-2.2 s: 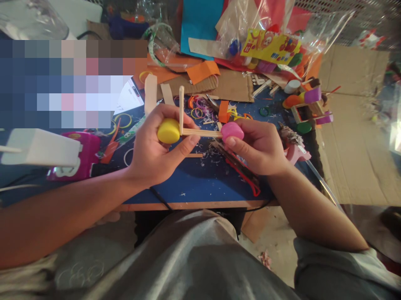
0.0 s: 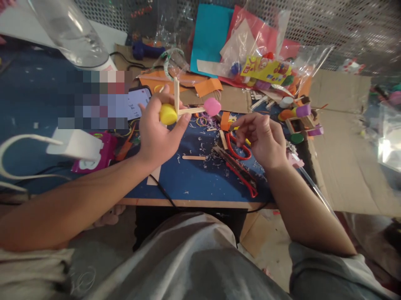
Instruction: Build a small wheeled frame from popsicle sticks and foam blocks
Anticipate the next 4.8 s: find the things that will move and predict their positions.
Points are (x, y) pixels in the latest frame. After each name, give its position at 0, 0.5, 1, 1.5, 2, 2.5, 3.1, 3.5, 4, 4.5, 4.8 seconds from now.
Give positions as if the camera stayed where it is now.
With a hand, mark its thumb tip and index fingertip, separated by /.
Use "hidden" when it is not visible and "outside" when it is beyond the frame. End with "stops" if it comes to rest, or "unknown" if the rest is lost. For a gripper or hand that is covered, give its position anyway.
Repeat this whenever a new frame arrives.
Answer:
popsicle-stick frame with yellow and pink wheels: (194, 117) (188, 107) (188, 108) (208, 133) (211, 141) (218, 159) (217, 180) (216, 195) (215, 199) (215, 197) (215, 196)
right hand: (264, 114)/(237, 132) (260, 118)/(233, 137) (256, 118)/(234, 139) (247, 138)/(233, 119) (239, 144)/(225, 135) (227, 147)/(224, 147) (238, 142)/(226, 148) (212, 168)/(208, 164) (208, 170)/(209, 170) (212, 162)/(216, 164) (221, 153)/(222, 155)

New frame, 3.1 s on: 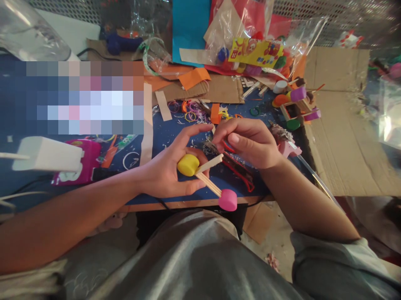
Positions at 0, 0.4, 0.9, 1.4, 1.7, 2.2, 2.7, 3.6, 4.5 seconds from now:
popsicle-stick frame with yellow and pink wheels: (207, 181) (206, 197) (206, 202) (206, 199) (206, 198) (206, 172) (206, 167) (206, 166) (204, 162)
left hand: (202, 189)/(218, 131) (201, 204)/(227, 133) (205, 207)/(240, 158) (204, 204)/(224, 157) (203, 208)/(222, 159) (201, 184)/(216, 122) (201, 181)/(213, 122) (202, 178)/(210, 126) (199, 175)/(207, 128)
right hand: (223, 139)/(213, 145) (200, 169)/(195, 164) (196, 171)/(198, 171) (199, 162)/(205, 163) (206, 152)/(210, 154) (220, 135)/(218, 147) (206, 160)/(211, 166) (211, 158)/(209, 155) (280, 77)/(268, 101)

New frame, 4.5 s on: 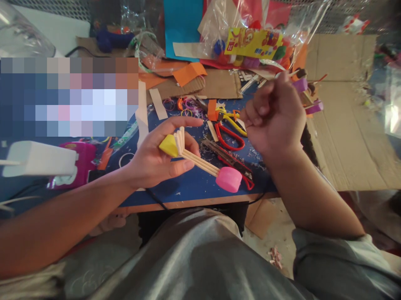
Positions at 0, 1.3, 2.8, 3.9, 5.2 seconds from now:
popsicle-stick frame with yellow and pink wheels: (199, 162) (204, 165) (205, 170) (190, 135) (183, 122)
left hand: (195, 175)/(202, 126) (202, 172)/(206, 151) (205, 176)/(201, 160) (192, 141)/(174, 130) (181, 131)/(166, 123)
right hand: (277, 68)/(266, 95) (207, 158)/(210, 164) (213, 142)/(215, 149) (213, 147)/(209, 118) (247, 80)/(212, 112)

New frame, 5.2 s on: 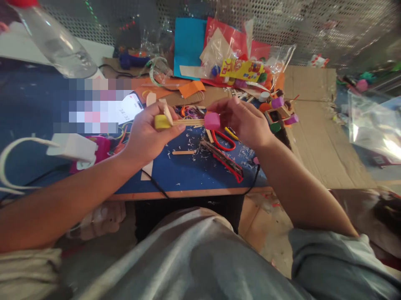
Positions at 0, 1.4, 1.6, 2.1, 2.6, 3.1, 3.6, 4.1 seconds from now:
popsicle-stick frame with yellow and pink wheels: (187, 122) (178, 140) (176, 139) (175, 142) (175, 146) (178, 147) (188, 150) (188, 150)
short wooden stick piece: (209, 136) (209, 136) hidden hidden hidden hidden (198, 130) (194, 133)
left hand: (185, 129)/(174, 123) (168, 144)/(168, 111) (166, 143)/(165, 110) (168, 148)/(170, 119) (172, 161)/(170, 124) (166, 170)/(167, 145) (183, 183)/(184, 156) (157, 147)/(166, 138)
right hand: (231, 94)/(209, 116) (208, 132)/(205, 128) (206, 133)/(202, 127) (209, 131)/(204, 124) (209, 131)/(200, 123) (208, 129)/(200, 120) (198, 124)/(195, 121) (195, 128)/(196, 126)

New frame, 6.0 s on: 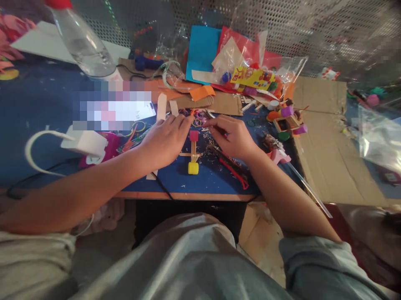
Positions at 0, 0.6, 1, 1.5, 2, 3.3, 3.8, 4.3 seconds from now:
short wooden stick piece: (204, 127) (201, 131) (200, 131) (199, 129) (199, 127) (209, 143) (213, 138) (213, 139)
left hand: (177, 136)/(192, 118) (183, 136)/(188, 126) (192, 133)/(196, 129) (188, 133)/(197, 127) (188, 132)/(197, 126) (196, 134)/(203, 130) (210, 156)/(194, 141) (233, 175)/(205, 130)
right hand: (210, 129)/(200, 129) (207, 137)/(196, 135) (208, 138)/(195, 135) (208, 136)/(196, 132) (208, 136)/(197, 130) (205, 134)/(208, 131) (211, 127)/(213, 126) (212, 126)/(212, 125)

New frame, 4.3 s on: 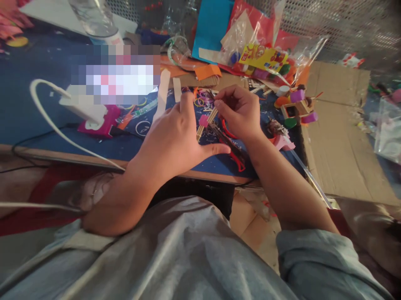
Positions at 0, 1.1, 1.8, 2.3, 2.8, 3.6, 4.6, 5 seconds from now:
popsicle-stick frame with yellow and pink wheels: (200, 133) (179, 129) (192, 138) stops
short wooden stick piece: (212, 116) (213, 112) (206, 128) (205, 132) (203, 134) stops
left hand: (229, 150)/(203, 101) (161, 133)/(165, 121) (176, 135)/(180, 127) (177, 138)/(182, 129) (171, 142)/(177, 124) (180, 146)/(171, 106) (198, 137)/(194, 113) (187, 144)/(174, 100)
right hand: (212, 99)/(213, 101) (216, 98)/(218, 97) (205, 120)/(204, 114) (205, 126)/(200, 123) (204, 128)/(198, 126) (203, 130)/(198, 128) stops

